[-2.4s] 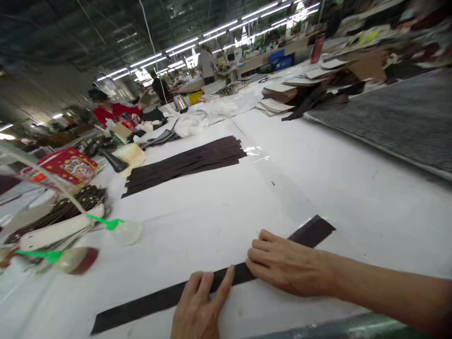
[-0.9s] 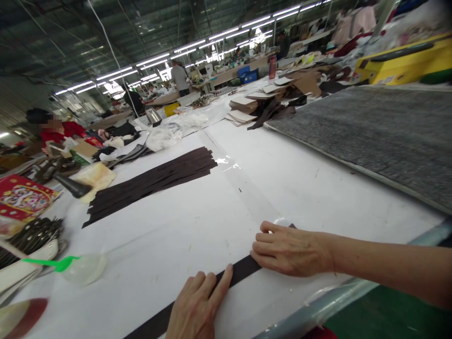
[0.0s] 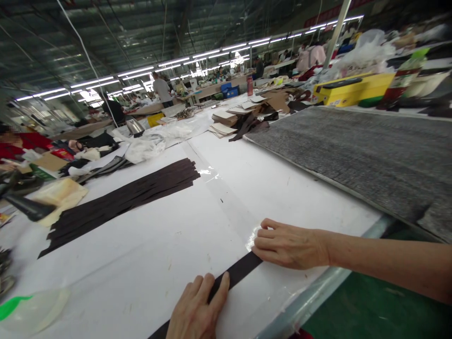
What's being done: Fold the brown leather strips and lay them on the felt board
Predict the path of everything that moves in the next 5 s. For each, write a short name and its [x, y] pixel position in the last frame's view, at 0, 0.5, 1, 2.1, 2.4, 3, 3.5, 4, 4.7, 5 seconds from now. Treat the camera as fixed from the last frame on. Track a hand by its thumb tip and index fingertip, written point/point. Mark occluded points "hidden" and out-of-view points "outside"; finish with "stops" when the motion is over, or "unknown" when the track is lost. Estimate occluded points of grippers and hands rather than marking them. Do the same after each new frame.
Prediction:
dark brown leather strip: [192, 305] [197, 303] [199, 302] [208, 300] [207, 298] [204, 301] [210, 294] [210, 294] [203, 303] [195, 312]
left hand: [203, 299]/[228, 274] [214, 292]/[239, 263] [217, 289]/[243, 262] [260, 280]/[264, 261] [259, 282]/[265, 261] [253, 277]/[250, 254] [243, 273]/[253, 256] [244, 272]/[256, 254] [249, 278]/[254, 257] [247, 285]/[251, 264]
right hand: [264, 254]/[259, 255] [276, 249]/[265, 248] [278, 243]/[269, 243] [270, 237]/[270, 243] [268, 232]/[270, 240] [268, 245]/[264, 252] [275, 242]/[268, 244] [282, 245]/[268, 241] [294, 242]/[270, 238] [285, 254]/[256, 247]

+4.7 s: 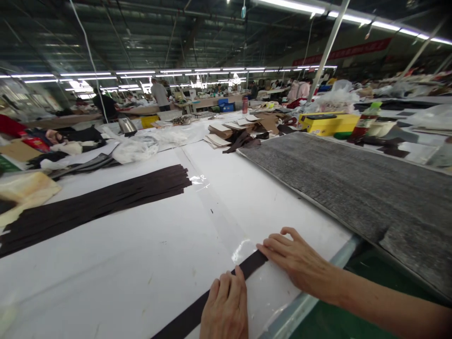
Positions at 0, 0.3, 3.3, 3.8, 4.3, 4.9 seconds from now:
dark brown leather strip: [184, 323] [173, 333] outside outside outside hidden
left hand: [233, 294]/[239, 271] [231, 302]/[236, 278] outside outside unknown
right hand: [278, 257]/[256, 251] [269, 269]/[242, 260] outside outside unknown

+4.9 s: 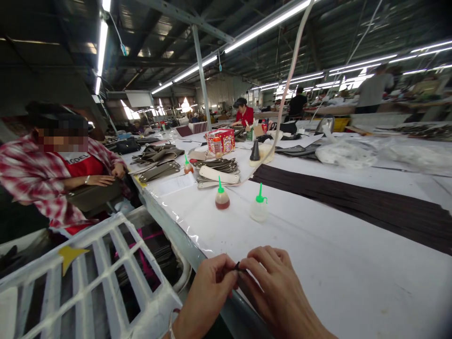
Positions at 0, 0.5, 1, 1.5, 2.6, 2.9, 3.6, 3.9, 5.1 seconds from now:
dark brown leather strip: [275, 325] [271, 333] [277, 338] [284, 337] outside outside [298, 309] [296, 306] [297, 300]
left hand: [238, 274]/[239, 281] [239, 284]/[240, 296] [240, 289]/[241, 300] [236, 280]/[235, 287] [244, 284]/[247, 294] [243, 279]/[246, 281] [223, 250]/[231, 242] [230, 245]/[237, 251] [225, 254]/[238, 250]
right hand: [246, 270]/[239, 274] [251, 276]/[244, 288] [255, 278]/[251, 289] [254, 282]/[251, 282] [260, 279]/[255, 286] [257, 277]/[247, 266] [250, 274]/[239, 256] [249, 273]/[238, 253] [248, 275]/[237, 258]

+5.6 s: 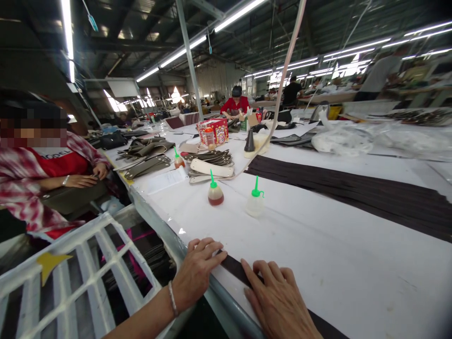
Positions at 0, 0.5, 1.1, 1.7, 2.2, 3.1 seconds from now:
dark brown leather strip: [311, 317] [313, 321] [331, 336] [326, 312] [378, 279] [397, 205]
left hand: [212, 258]/[228, 255] [209, 262]/[229, 254] [226, 254]/[226, 240] [282, 285]/[281, 276] [342, 232]/[330, 232] [289, 161]/[283, 161]
right hand: [252, 285]/[241, 261] [250, 285]/[241, 262] [260, 286]/[252, 255] [279, 271]/[271, 249] [368, 283]/[365, 234] outside/[444, 210]

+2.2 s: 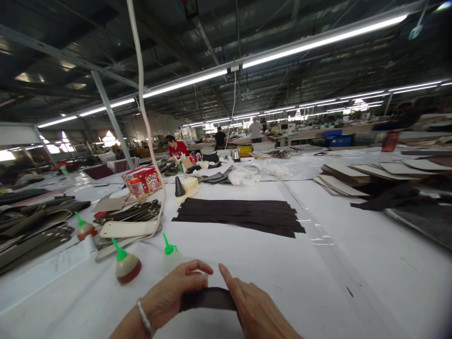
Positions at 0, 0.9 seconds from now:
dark brown leather strip: [237, 306] [266, 222]
left hand: [208, 273]/[211, 273] [205, 202]/[202, 202]
right hand: [245, 309]/[225, 267] [296, 222]/[283, 218]

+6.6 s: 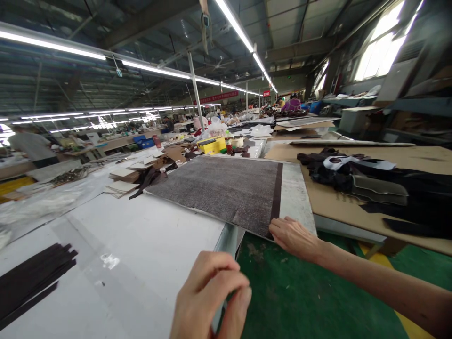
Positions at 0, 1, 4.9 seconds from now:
left hand: [242, 277]/[255, 278] [258, 246]/[267, 237] unknown

